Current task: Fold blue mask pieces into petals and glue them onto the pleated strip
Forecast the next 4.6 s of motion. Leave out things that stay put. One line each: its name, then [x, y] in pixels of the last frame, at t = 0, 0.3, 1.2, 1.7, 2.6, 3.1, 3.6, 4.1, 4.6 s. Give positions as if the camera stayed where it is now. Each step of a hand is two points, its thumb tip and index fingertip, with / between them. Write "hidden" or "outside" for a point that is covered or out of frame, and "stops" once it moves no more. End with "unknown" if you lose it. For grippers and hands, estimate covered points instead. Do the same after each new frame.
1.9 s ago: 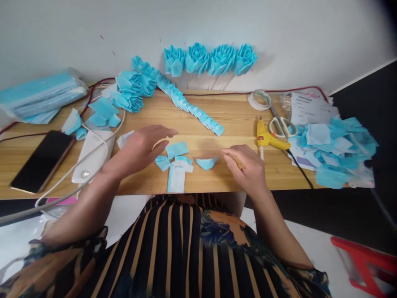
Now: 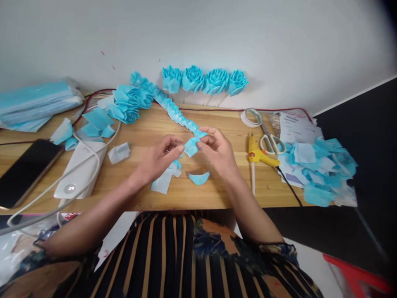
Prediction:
folded blue mask petal: [192, 147] [195, 142] [197, 148] [195, 142] [187, 145] [191, 143] [192, 147] [195, 148] [200, 144]
left hand: [185, 148]/[183, 146] [195, 149]/[187, 153] [193, 155]/[183, 159] [193, 150]/[185, 154] [185, 140]/[179, 150] [187, 137]/[185, 147] [187, 151]/[182, 158] [190, 153]/[190, 155] [191, 150]/[192, 148]
right hand: [196, 143]/[198, 130] [201, 140]/[203, 129] [207, 138]/[203, 131] [195, 150]/[194, 132] [199, 148]/[198, 128] [195, 150]/[196, 129] [201, 144]/[198, 131] [199, 145]/[200, 133] [203, 141]/[206, 131]

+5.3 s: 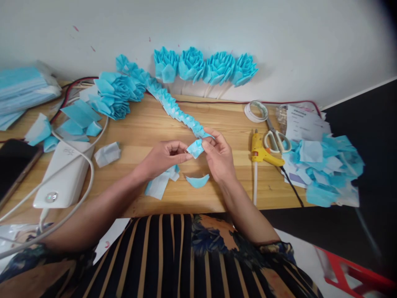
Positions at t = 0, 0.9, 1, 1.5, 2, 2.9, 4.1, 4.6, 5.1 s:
folded blue mask petal: [195, 149] [192, 150] [192, 150] [193, 151] [191, 151] [191, 151] [208, 178] [197, 181] [186, 224]
white mask square with blue edge: [157, 186] [157, 186] [157, 186] [157, 186] [157, 186] [157, 186] [157, 186] [157, 186] [146, 184]
left hand: [195, 157]/[189, 156] [187, 156]/[181, 157] [187, 156]/[181, 157] [185, 156]/[180, 159] [185, 155]/[180, 157] [186, 155]/[180, 158] [199, 164]/[198, 165] [200, 175]/[194, 177] [189, 212]/[185, 217]
right hand: [201, 143]/[203, 130] [204, 141]/[200, 131] [206, 140]/[199, 131] [203, 143]/[197, 133] [199, 148]/[197, 133] [198, 147]/[196, 138] [216, 170]/[214, 169] [250, 168]/[243, 156] [266, 157]/[261, 139]

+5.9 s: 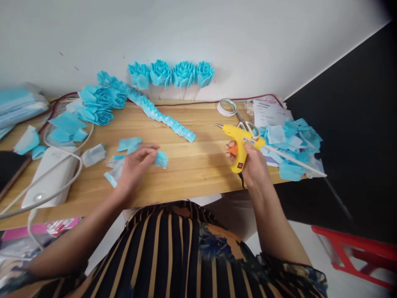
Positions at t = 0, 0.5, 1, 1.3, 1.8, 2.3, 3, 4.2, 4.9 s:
folded blue mask petal: [161, 160] [190, 167] [185, 160] [185, 160] [185, 161] [185, 161] [183, 161] [203, 154] [199, 150]
yellow hot glue gun: [239, 141] [223, 145] [216, 145] [216, 145] [218, 143] [216, 143] [226, 144] [230, 142] [230, 142]
left hand: [158, 153]/[159, 159] [190, 159]/[189, 166] [184, 153]/[183, 162] [183, 154]/[183, 162] [183, 154]/[184, 162] [183, 155]/[183, 163] [182, 153]/[182, 162] [198, 154]/[196, 154] [196, 149]/[189, 163]
right hand: [242, 140]/[234, 142] [219, 147]/[213, 151] [211, 149]/[206, 140] [210, 148]/[206, 140] [212, 146]/[208, 141] [210, 146]/[209, 135] [230, 149]/[230, 130] [209, 149]/[210, 143] [204, 151]/[202, 138]

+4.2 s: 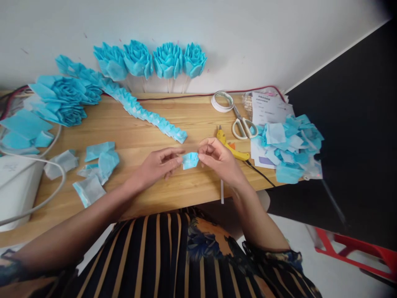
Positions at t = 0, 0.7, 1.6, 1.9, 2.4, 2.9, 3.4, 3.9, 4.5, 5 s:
folded blue mask petal: [190, 161] [186, 156] [187, 160] [193, 151] [188, 142] [186, 139] stops
left hand: [185, 161]/[185, 159] [182, 156]/[175, 170] [177, 163]/[177, 167] [170, 147]/[176, 145] [169, 146]/[174, 146] [169, 146]/[175, 146] [168, 142]/[176, 140] [171, 146]/[177, 146] stops
right hand: [197, 156]/[199, 148] [191, 157]/[190, 140] [194, 153]/[192, 140] [200, 145]/[196, 133] [193, 136]/[190, 126] [190, 134]/[186, 125] [190, 134]/[186, 125] [192, 133]/[188, 123] [191, 135]/[180, 124] [198, 143]/[185, 138]

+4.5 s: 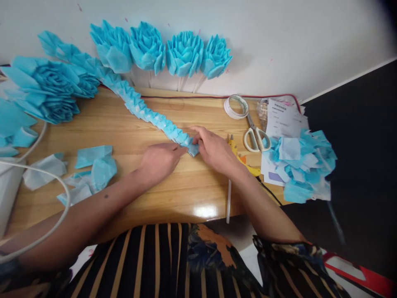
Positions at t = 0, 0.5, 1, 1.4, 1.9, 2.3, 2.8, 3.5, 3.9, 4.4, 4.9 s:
yellow hot glue gun: [236, 152] [236, 152] [236, 152] [235, 154] [233, 156] [232, 158] [237, 162] stops
left hand: [177, 154]/[182, 153] [177, 153]/[184, 151] [177, 157]/[185, 155] [177, 157]/[184, 155] [177, 158]/[184, 156] [176, 157]/[184, 153] [174, 163]/[176, 167] [177, 199]/[176, 201] [176, 197]/[180, 196] stops
right hand: [200, 144]/[189, 130] [208, 156]/[193, 147] [200, 163]/[190, 155] [213, 145]/[202, 140] [210, 136]/[200, 124] [243, 164]/[239, 146] [228, 182]/[218, 165] [240, 207]/[231, 192] [299, 168]/[284, 157] [269, 111]/[267, 109] [270, 88]/[263, 98]

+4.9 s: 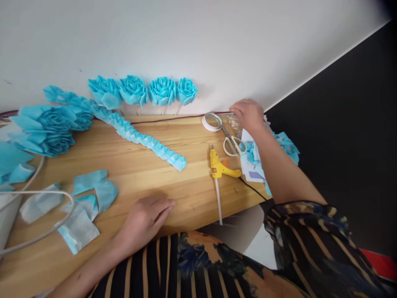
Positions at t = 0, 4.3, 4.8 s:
right hand: [233, 107]/[231, 113] [248, 121]/[246, 124] [236, 143]/[238, 142]

